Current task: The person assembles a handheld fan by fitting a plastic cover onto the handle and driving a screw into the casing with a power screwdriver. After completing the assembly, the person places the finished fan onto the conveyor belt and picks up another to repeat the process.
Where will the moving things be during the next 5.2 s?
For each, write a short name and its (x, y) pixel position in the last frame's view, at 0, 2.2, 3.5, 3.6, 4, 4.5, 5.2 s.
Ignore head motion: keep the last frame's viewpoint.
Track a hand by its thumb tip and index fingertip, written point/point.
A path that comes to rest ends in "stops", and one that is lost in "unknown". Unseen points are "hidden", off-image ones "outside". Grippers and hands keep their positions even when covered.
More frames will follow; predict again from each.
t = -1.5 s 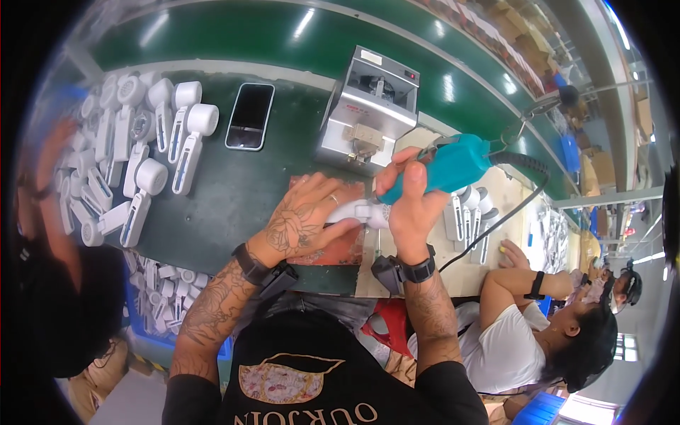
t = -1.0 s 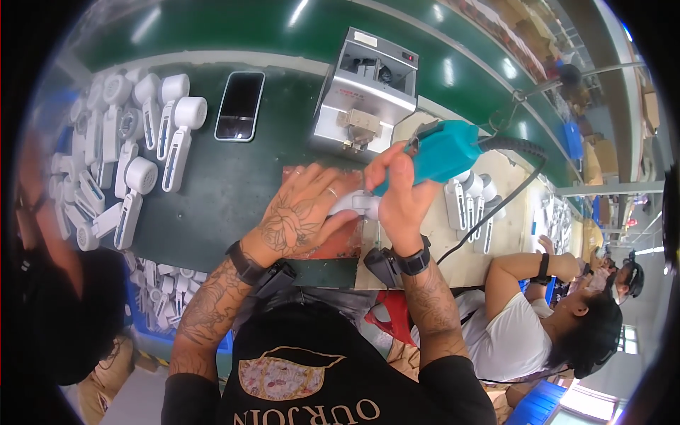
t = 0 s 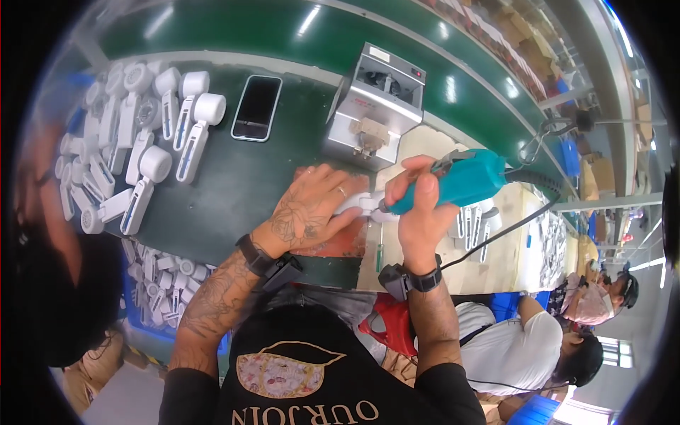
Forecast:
teal power screwdriver: (455, 183) (440, 306) (473, 331) (469, 324) (459, 306) (434, 280) (334, 222)
white handheld fan: hidden (459, 199) (499, 237) (499, 232) (502, 230) (502, 230) (497, 221)
white handheld fan: (466, 210) (466, 210) (466, 210) (466, 210) (465, 208) (464, 206) (399, 165)
left hand: (353, 213)/(361, 186) (454, 234)/(460, 210) (501, 241)/(504, 225) (501, 237)/(504, 222) (485, 223)/(472, 205) (464, 219)/(442, 208) (372, 173)/(375, 165)
right hand: (428, 171)/(405, 163) (426, 320)/(414, 280) (473, 342)/(465, 311) (461, 332)/(463, 307) (454, 316)/(455, 296) (433, 293)/(437, 273) (487, 228)/(499, 230)

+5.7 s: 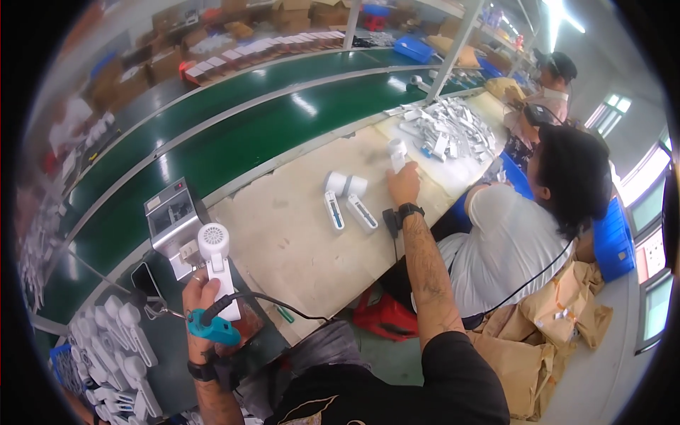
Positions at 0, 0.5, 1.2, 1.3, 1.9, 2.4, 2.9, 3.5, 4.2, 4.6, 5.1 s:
teal power screwdriver: (214, 327) (214, 327) (214, 327) (210, 210) (257, 231) (162, 220) (189, 243) (209, 243) (168, 231) (211, 259) (222, 257)
white handheld fan: (398, 157) (406, 162) (348, 194) (348, 194) hidden hidden hidden hidden hidden hidden hidden
white handheld fan: (218, 266) (211, 263) (200, 315) (203, 321) (215, 295) (215, 299) (216, 299) (217, 299) (213, 300) stops
left hand: (211, 281)/(217, 271) (207, 283)/(213, 270) (212, 325)/(201, 314) (218, 328)/(207, 316) (233, 298)/(223, 282) (240, 305)/(225, 282) (240, 303)/(225, 282) (242, 304)/(226, 284) (232, 303)/(223, 282) stops
right hand: (387, 171)/(403, 171) (399, 178)/(416, 171) (220, 258)/(242, 206) (210, 240)/(228, 195) (259, 224)/(258, 218) (164, 214)/(171, 222) (182, 244)/(193, 244) (196, 253)/(208, 258) (166, 231)/(174, 232) (199, 266)/(209, 258) (213, 271)/(222, 266)

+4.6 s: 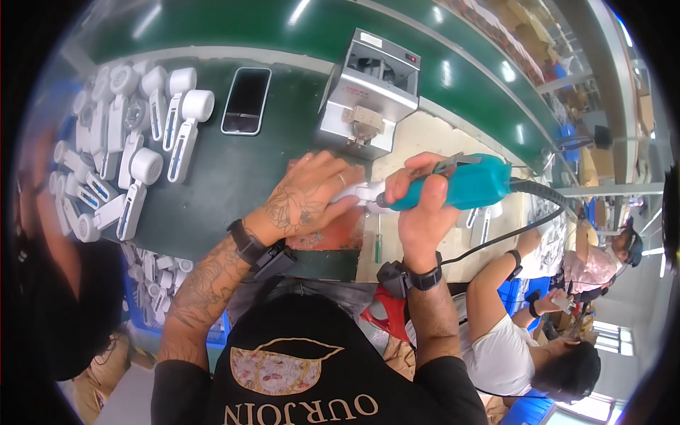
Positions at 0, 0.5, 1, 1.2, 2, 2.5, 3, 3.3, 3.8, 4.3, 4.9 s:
teal power screwdriver: (457, 185) (441, 182) (483, 234) (478, 268) (453, 301) (485, 253) (465, 213) (453, 209) (445, 205) (447, 206) (464, 156)
white handheld fan: (362, 193) (352, 191) (335, 195) (109, 137) hidden hidden hidden hidden hidden hidden hidden
white handheld fan: hidden hidden hidden hidden (499, 210) (465, 207) (365, 206) (354, 209) (350, 208) (350, 209) (360, 198)
left hand: (353, 202)/(362, 177) (348, 201)/(356, 175) (319, 205)/(319, 179) (118, 151)/(109, 145) (480, 209)/(468, 191) (428, 204)/(422, 194) (354, 215)/(358, 195) (346, 223)/(353, 197) (346, 224)/(354, 191) (346, 225)/(356, 191) (352, 204)/(354, 175)
right hand: (439, 177)/(410, 161) (415, 180)/(402, 175) (509, 241)/(468, 211) (502, 279)/(462, 248) (432, 317)/(419, 273) (483, 259)/(463, 228) (452, 220)/(424, 185) (446, 225)/(406, 177) (437, 219)/(397, 168) (436, 222)/(397, 170) (457, 150)/(409, 119)

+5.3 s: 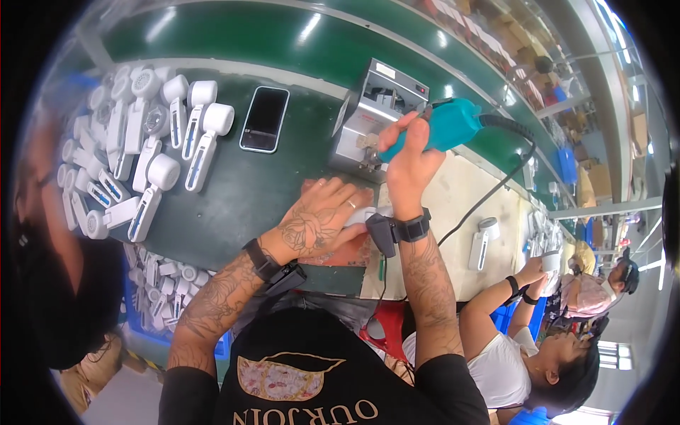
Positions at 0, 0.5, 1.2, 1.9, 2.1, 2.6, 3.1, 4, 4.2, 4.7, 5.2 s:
teal power screwdriver: (437, 129) (451, 187) (440, 174) (463, 203) (452, 208) (445, 211) (479, 273) (466, 297) (459, 309) (476, 282) (471, 162)
white handheld fan: (363, 217) (368, 219) (366, 218) (372, 216) (366, 216) (362, 214) (241, 151) hidden hidden hidden hidden
white handheld fan: hidden hidden hidden hidden (437, 178) (437, 178) (437, 178) (454, 199) (443, 193) (435, 232) (377, 215)
left hand: (359, 229)/(367, 194) (360, 228)/(360, 201) (358, 228)/(362, 198) (358, 223)/(366, 195) (355, 225)/(363, 198) (357, 222)/(362, 198) (220, 180)/(213, 153) (438, 214)/(419, 199) (435, 200)/(416, 189) (395, 231)/(399, 216) (360, 219)/(362, 195)
right hand: (419, 118)/(401, 119) (439, 182)/(411, 168) (429, 167)/(406, 166) (447, 195)/(415, 176) (441, 214)/(411, 189) (423, 220)/(401, 204) (499, 282)/(459, 252) (460, 315)/(431, 279) (451, 325)/(428, 287) (471, 297)/(441, 263) (464, 160)/(426, 140)

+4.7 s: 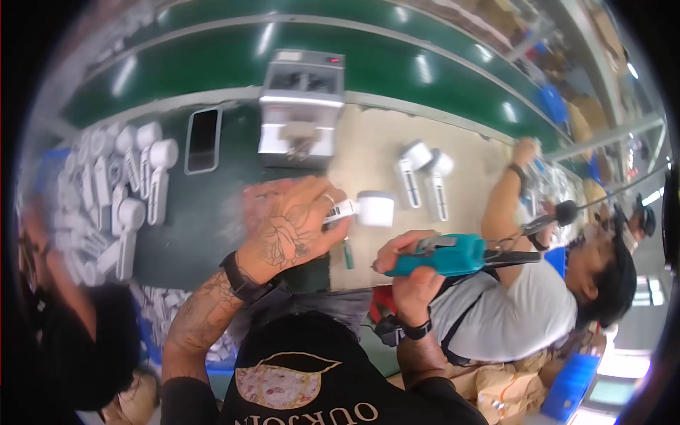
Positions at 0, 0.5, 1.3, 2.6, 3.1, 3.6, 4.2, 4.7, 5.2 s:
teal power screwdriver: (441, 256) (374, 114) (363, 145) (337, 110) (377, 172) (371, 169) (418, 225) (423, 250) (418, 288)
white handheld fan: (353, 209) (291, 206) (285, 208) (277, 211) (286, 209) (266, 205) (74, 185) hidden hidden
left hand: (341, 217)/(341, 199) (305, 212)/(302, 187) (308, 222)/(308, 189) (296, 218)/(300, 187) (304, 219)/(306, 192) (300, 217)/(300, 191) (86, 196)/(80, 190) (73, 150)/(60, 144) (414, 186)/(389, 171)
right hand: (430, 277)/(399, 240) (351, 114)/(326, 109) (335, 148)/(325, 140) (304, 106)/(300, 115) (349, 180)/(332, 165) (344, 176)/(333, 175) (441, 219)/(392, 208) (419, 259)/(389, 236) (399, 307)/(379, 266)

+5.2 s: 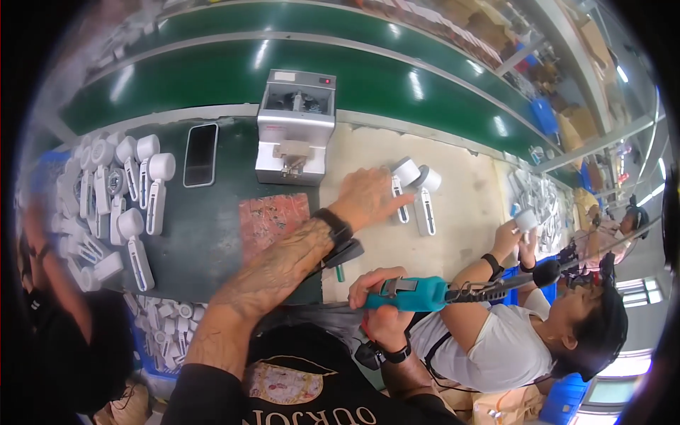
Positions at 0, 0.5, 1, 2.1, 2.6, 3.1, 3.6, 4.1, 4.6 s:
teal power screwdriver: (407, 295) (427, 241) (401, 166) (354, 169) (350, 168) (350, 116) (372, 164) (354, 186) (382, 199)
white handheld fan: (399, 186) (374, 209) (306, 227) (295, 220) (296, 219) (297, 217) (301, 218) (293, 218) (309, 237)
left hand: (404, 201)/(380, 187) (362, 216)/(357, 204) (303, 232)/(303, 214) (302, 233)/(301, 201) (304, 233)/(300, 206) (300, 231)/(299, 200) (297, 227)/(301, 200) (296, 229)/(299, 201) (304, 253)/(304, 225)
right hand: (388, 313)/(370, 277) (411, 239)/(401, 227) (398, 159)/(363, 148) (326, 168)/(319, 164) (320, 170)/(319, 175) (310, 114)/(304, 121) (339, 157)/(326, 157) (323, 191)/(318, 187) (377, 198)/(350, 187)

